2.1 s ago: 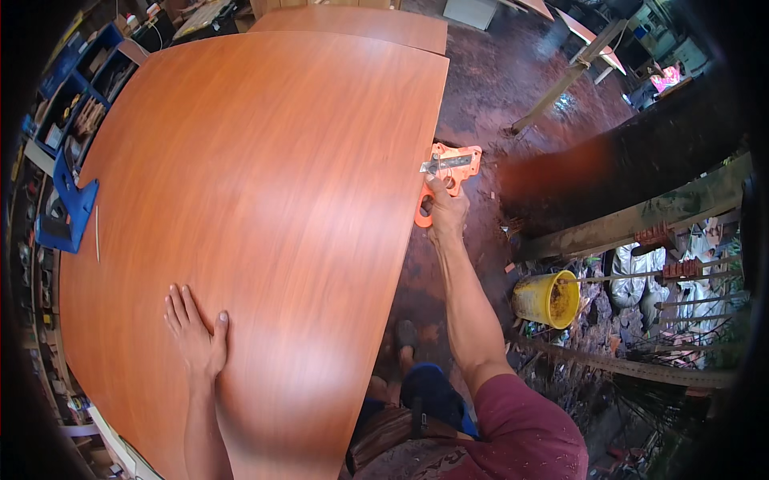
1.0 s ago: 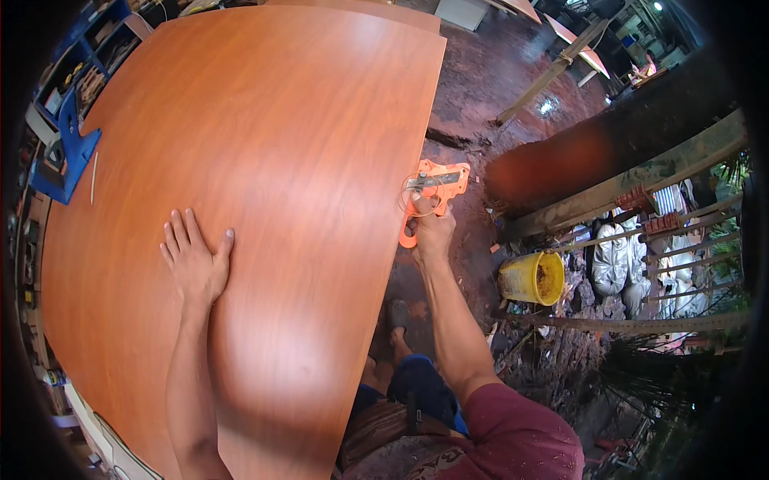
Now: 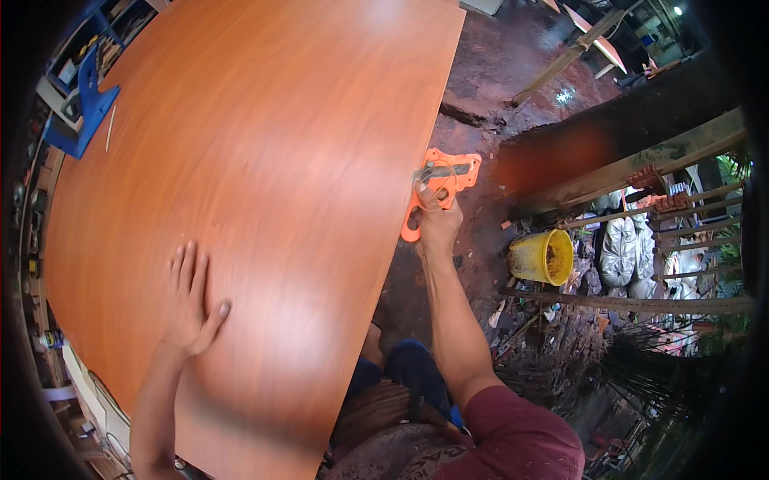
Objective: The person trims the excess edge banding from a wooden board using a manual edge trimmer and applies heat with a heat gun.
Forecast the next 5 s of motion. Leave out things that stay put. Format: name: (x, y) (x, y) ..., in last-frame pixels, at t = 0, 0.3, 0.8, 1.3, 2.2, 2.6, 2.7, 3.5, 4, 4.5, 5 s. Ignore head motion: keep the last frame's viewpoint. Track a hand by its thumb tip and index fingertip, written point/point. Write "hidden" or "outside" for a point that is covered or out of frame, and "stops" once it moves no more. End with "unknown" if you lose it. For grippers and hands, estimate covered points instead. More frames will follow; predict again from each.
orange manual edge trimmer: (443, 179) (440, 178) (429, 205) (416, 242) (398, 321) (424, 304) (408, 306) (394, 329) (382, 376) (367, 406) (359, 421)
left hand: (221, 298)/(194, 252) (212, 340)/(183, 292) (212, 333)/(183, 285) (210, 328)/(182, 281) (212, 319)/(181, 276) (250, 452)/(224, 396) outside/(242, 431) (256, 478)/(263, 458) (253, 475)/(263, 455) stops
right hand: (419, 182)/(422, 179) (417, 179)/(421, 176) (405, 211)/(411, 205) (393, 247)/(399, 241) (374, 328)/(382, 313) (388, 309)/(391, 300) (386, 310)/(390, 299) (376, 331)/(382, 325) (357, 380)/(366, 367) (343, 410)/(349, 398) (337, 425)/(340, 415)

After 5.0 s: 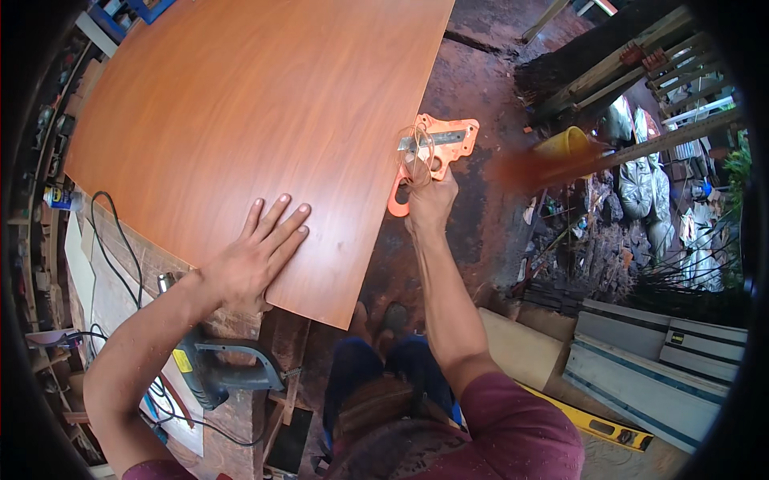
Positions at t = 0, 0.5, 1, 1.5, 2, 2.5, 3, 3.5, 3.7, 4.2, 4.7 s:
orange manual edge trimmer: (439, 146) (429, 190) (410, 253) (397, 293) (392, 314) (398, 306) (383, 296) (409, 269) (414, 270) (431, 195) (442, 141)
left hand: (268, 298)/(299, 226) (271, 290)/(304, 220) (272, 286)/(305, 214) (271, 284)/(307, 210) (276, 286)/(308, 212) (271, 282)/(305, 221) (276, 286)/(307, 230) (278, 155)/(262, 112) (282, 130)/(257, 92) (275, 147)/(248, 109) (274, 158)/(246, 112)
right hand: (414, 151)/(415, 150) (401, 203)/(405, 197) (382, 265)/(386, 259) (366, 303)/(375, 292) (358, 325)/(369, 312) (370, 312)/(379, 298) (345, 312)/(363, 288) (370, 265)/(381, 249) (369, 259)/(380, 231) (391, 181)/(388, 170) (399, 146)/(410, 134)

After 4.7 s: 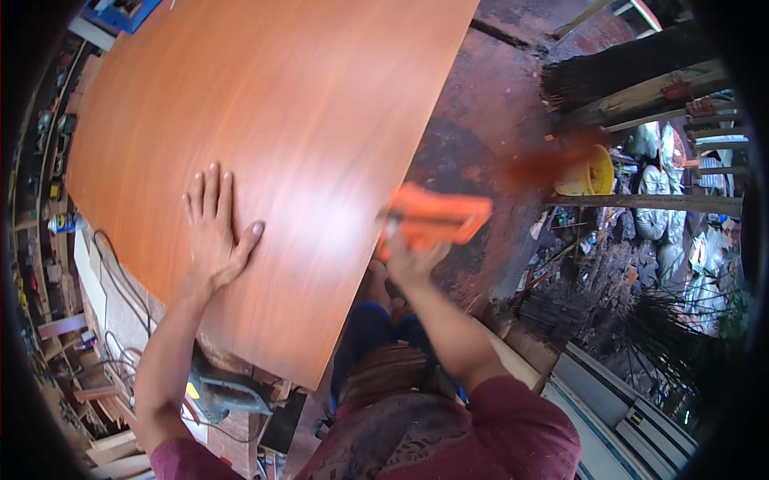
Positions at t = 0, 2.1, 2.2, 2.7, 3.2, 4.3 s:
orange manual edge trimmer: (433, 218) (503, 60) (514, 30) (521, 24) (520, 2) outside
left hand: (256, 222)/(224, 170) outside outside outside outside outside
right hand: (383, 223)/(398, 206) (465, 44)/(463, 49) (477, 33)/(473, 40) (486, 25)/(490, 25) outside outside

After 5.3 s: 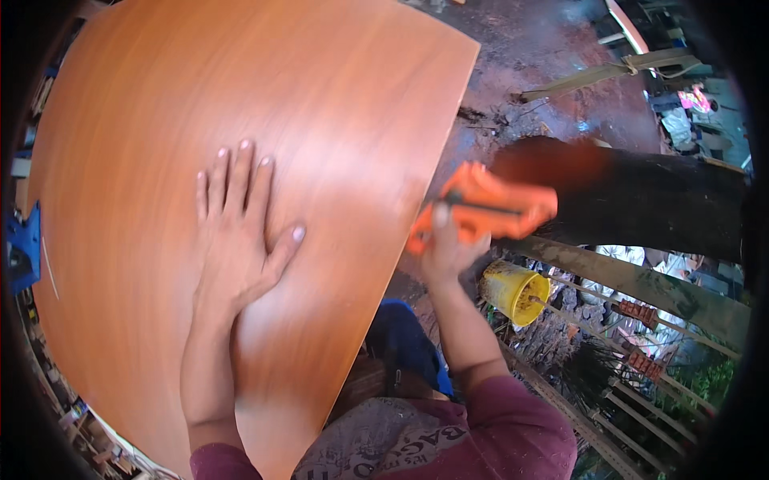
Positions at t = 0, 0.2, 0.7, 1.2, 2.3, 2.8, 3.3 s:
orange manual edge trimmer: (483, 208) (479, 183) (490, 127) (485, 131) (504, 76) (515, 44) (489, 124)
left hand: (288, 221)/(259, 155) (289, 231)/(257, 164) (285, 236)/(257, 170) (277, 194)/(262, 151) (427, 10)/(386, 28) stops
right hand: (442, 201)/(453, 189) (446, 171)/(462, 161) (462, 121)/(463, 117) (468, 132)/(467, 120) (476, 83)/(480, 79) (489, 42)/(490, 41) (450, 124)/(465, 107)

